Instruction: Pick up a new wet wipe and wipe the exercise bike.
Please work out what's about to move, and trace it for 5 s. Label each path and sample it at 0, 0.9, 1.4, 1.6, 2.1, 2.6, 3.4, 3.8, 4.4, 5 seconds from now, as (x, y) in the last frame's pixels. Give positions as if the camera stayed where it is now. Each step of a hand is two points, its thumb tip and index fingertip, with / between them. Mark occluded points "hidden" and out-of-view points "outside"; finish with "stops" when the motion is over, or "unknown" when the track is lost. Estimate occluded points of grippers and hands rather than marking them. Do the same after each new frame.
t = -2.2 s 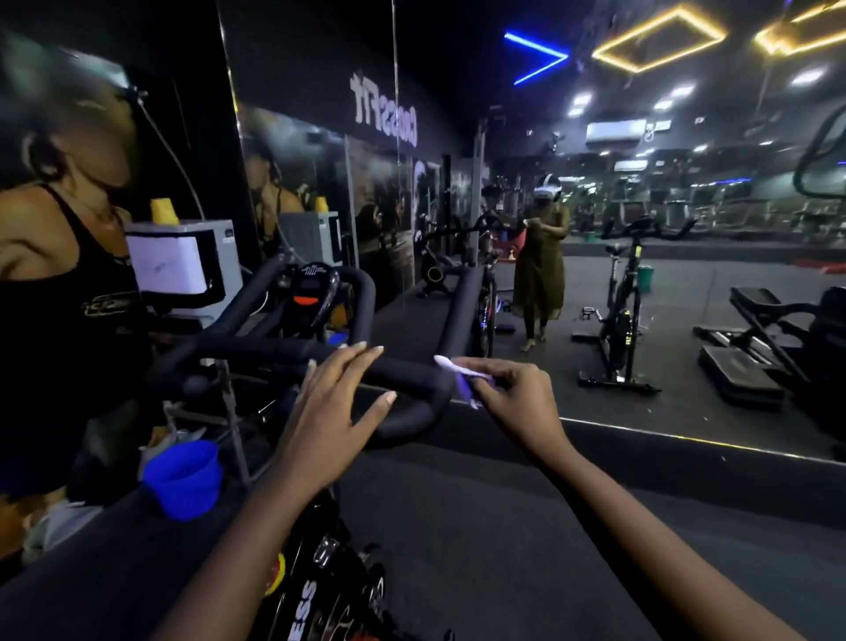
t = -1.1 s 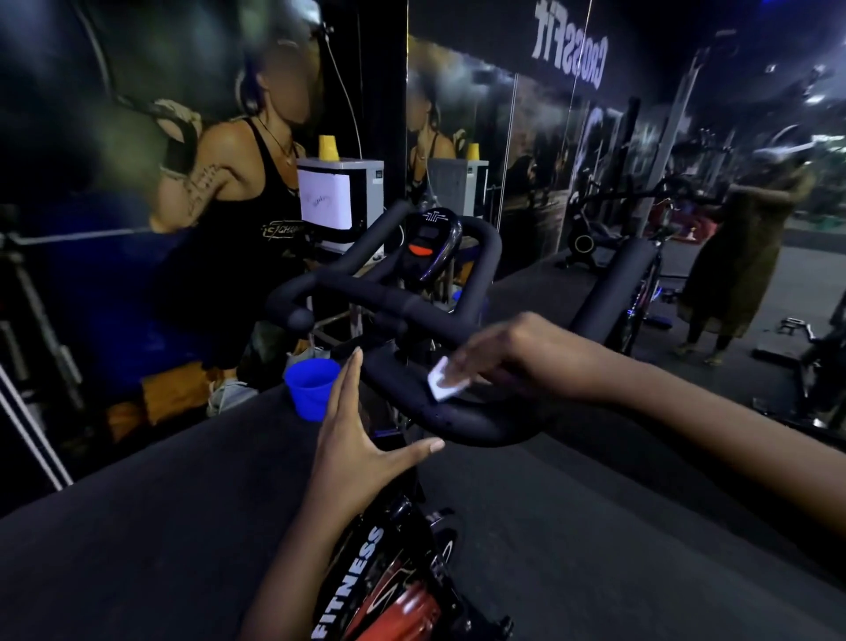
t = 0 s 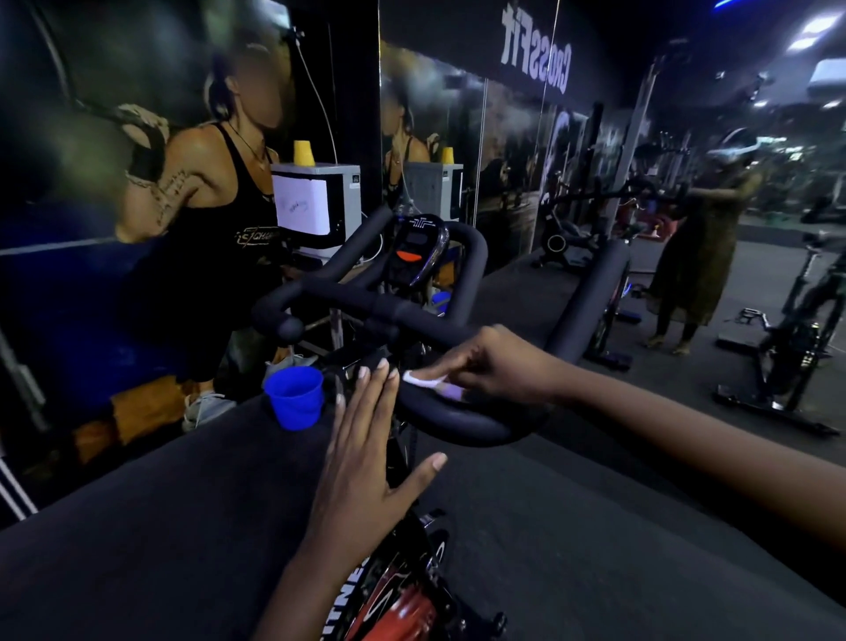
folded white wet wipe: (428, 382) (548, 381) (575, 324) (558, 352) (593, 286) (627, 261) (603, 291) (591, 269) (613, 240) (586, 356)
left hand: (442, 444)/(393, 365) (531, 391)/(507, 358) (530, 392)/(504, 373) (526, 404)/(507, 372) (551, 402)/(527, 346) (583, 410)/(573, 340) (564, 398)/(532, 387) (564, 389)/(530, 384) (563, 388)/(533, 381) (560, 402)/(536, 373)
right hand: (444, 372)/(414, 365) (572, 400)/(545, 386) (586, 353)/(564, 333) (572, 375)/(552, 354) (593, 307)/(578, 295) (645, 278)/(634, 251) (614, 314)/(599, 290) (584, 283)/(585, 291) (636, 254)/(605, 237) (586, 384)/(590, 344)

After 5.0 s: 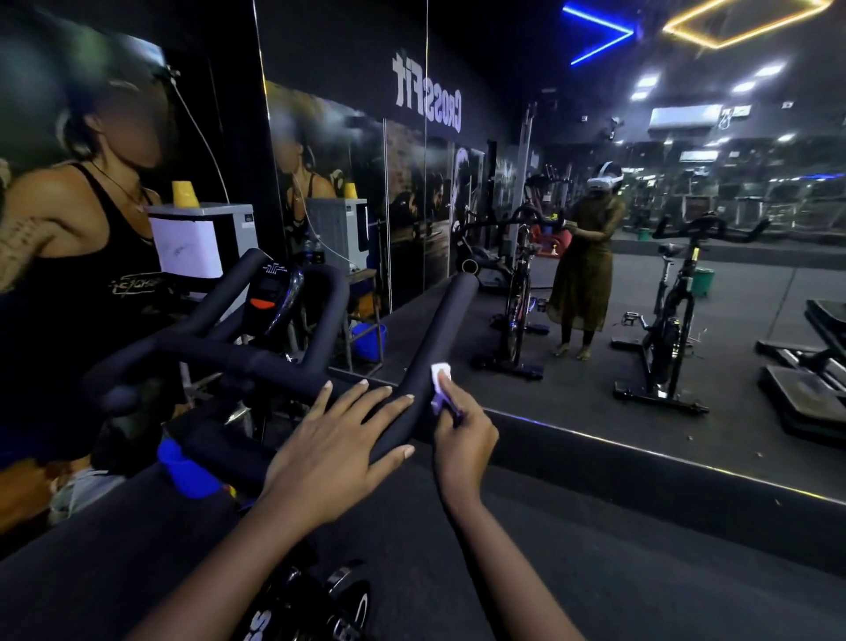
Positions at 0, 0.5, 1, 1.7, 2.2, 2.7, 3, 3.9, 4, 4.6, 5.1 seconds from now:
folded white wet wipe: (442, 386) (441, 311) (311, 352) (369, 396) (275, 372) (318, 356) (356, 383) (315, 318) (305, 348) (349, 293) (336, 317)
left hand: (406, 439)/(391, 411) (326, 433)/(316, 408) (313, 437)/(309, 401) (288, 414)/(273, 368) (279, 405)/(261, 366) (279, 406)/(266, 370) (283, 409)/(272, 350) (322, 394)/(314, 350) stops
right hand: (445, 413)/(443, 374) (450, 337)/(436, 319) (324, 368)/(318, 366) (383, 372)/(355, 388) (281, 383)/(283, 384) (339, 355)/(314, 360) (355, 384)/(349, 386) (325, 338)/(318, 337) (320, 368)/(304, 366) (361, 298)/(348, 281) (338, 298)/(331, 299)

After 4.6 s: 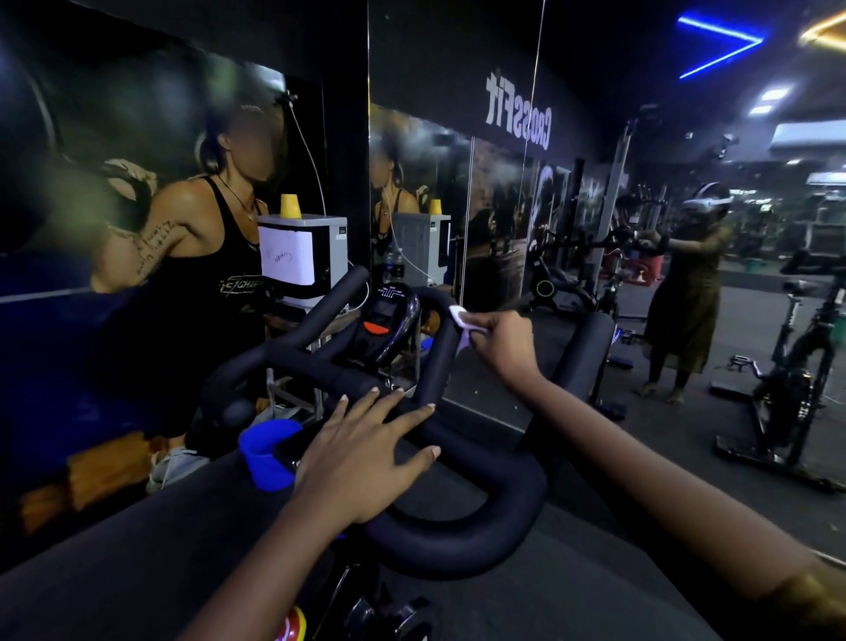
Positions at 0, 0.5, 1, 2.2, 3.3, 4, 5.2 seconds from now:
folded white wet wipe: (463, 324) (454, 352) (417, 389) (466, 453) (491, 524) outside hidden
left hand: (445, 448)/(438, 389) (440, 440)/(438, 388) (436, 442)/(433, 393) (426, 502)/(447, 414) (442, 510)/(458, 433) outside unknown
right hand: (476, 330)/(461, 311) (460, 332)/(449, 331) (424, 408)/(412, 403) (481, 469)/(469, 470) (500, 584)/(467, 532) outside unknown

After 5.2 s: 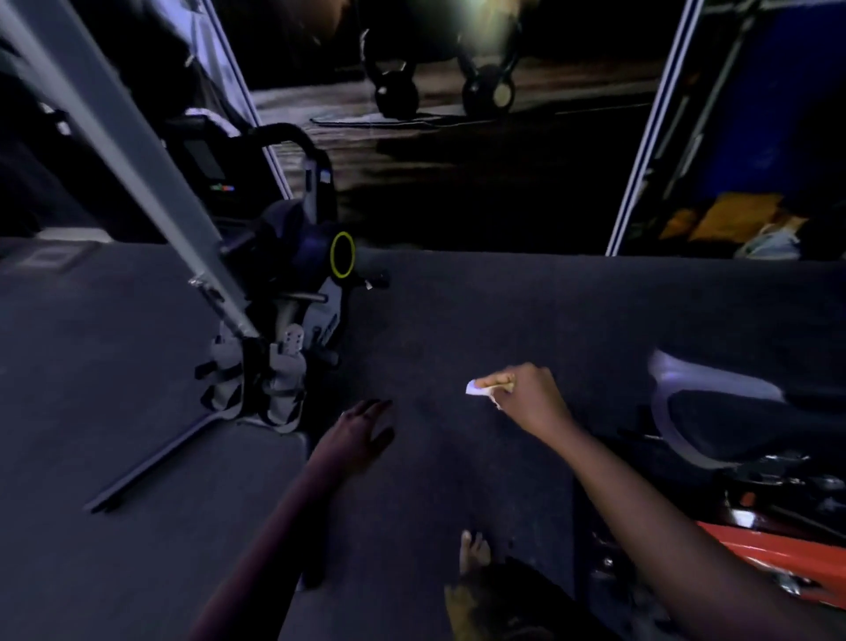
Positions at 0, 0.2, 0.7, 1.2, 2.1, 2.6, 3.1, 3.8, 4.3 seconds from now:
folded white wet wipe: (482, 389) (502, 313) (634, 216) (819, 192) outside outside outside outside outside
left hand: (397, 430)/(387, 403) (443, 330)/(436, 320) (582, 211)/(590, 202) (766, 190)/(798, 188) outside outside outside outside outside
right hand: (498, 389)/(475, 382) (516, 314)/(497, 307) (645, 216)/(639, 207) (816, 198)/(830, 191) outside outside outside outside outside

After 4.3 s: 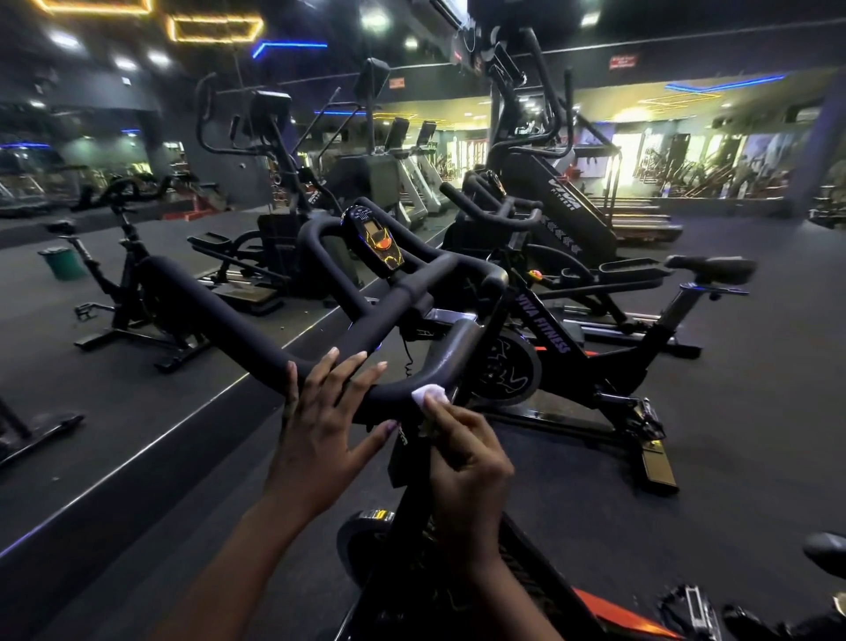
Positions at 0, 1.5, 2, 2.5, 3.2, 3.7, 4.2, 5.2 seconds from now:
folded white wet wipe: (428, 395) (353, 319) (183, 273) (226, 304) (250, 353) (171, 266) (304, 351) (379, 287)
left hand: (392, 412)/(379, 361) (304, 345)/(237, 363) (254, 351)/(203, 360) (255, 352)/(208, 358) (253, 351)/(205, 354) (255, 348)/(220, 347) (259, 341)/(219, 346) (360, 346)/(317, 309)
right hand: (435, 422)/(432, 383) (383, 316)/(357, 322) (195, 277)/(191, 280) (246, 294)/(230, 299) (276, 332)/(263, 351) (199, 270)/(171, 268) (318, 336)/(297, 341) (400, 287)/(378, 293)

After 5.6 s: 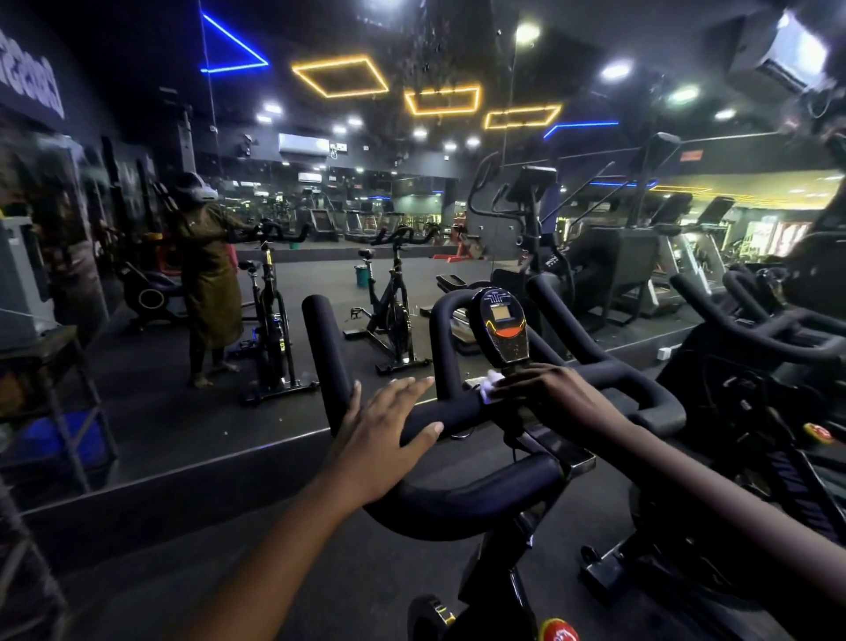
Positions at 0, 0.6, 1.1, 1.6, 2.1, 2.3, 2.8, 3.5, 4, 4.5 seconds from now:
folded white wet wipe: (492, 386) (437, 322) (434, 298) (442, 369) (438, 349) (437, 341) (433, 324) (534, 373) (508, 335) (512, 348)
left hand: (440, 425)/(431, 367) (451, 439)/(448, 379) (442, 429)/(453, 380) (440, 429)/(448, 381) (448, 431)/(455, 376) (446, 434)/(454, 378) (443, 431)/(454, 376) (447, 434)/(457, 380) (480, 423)/(473, 361) (481, 420)/(480, 366)
right hand: (511, 399)/(490, 393) (447, 342)/(440, 340) (446, 300)/(437, 298) (461, 370)/(438, 368) (461, 275)/(463, 275) (436, 287)/(439, 285) (450, 335)/(438, 331) (551, 379)/(546, 383) (529, 332)/(518, 335) (516, 371)/(498, 361)

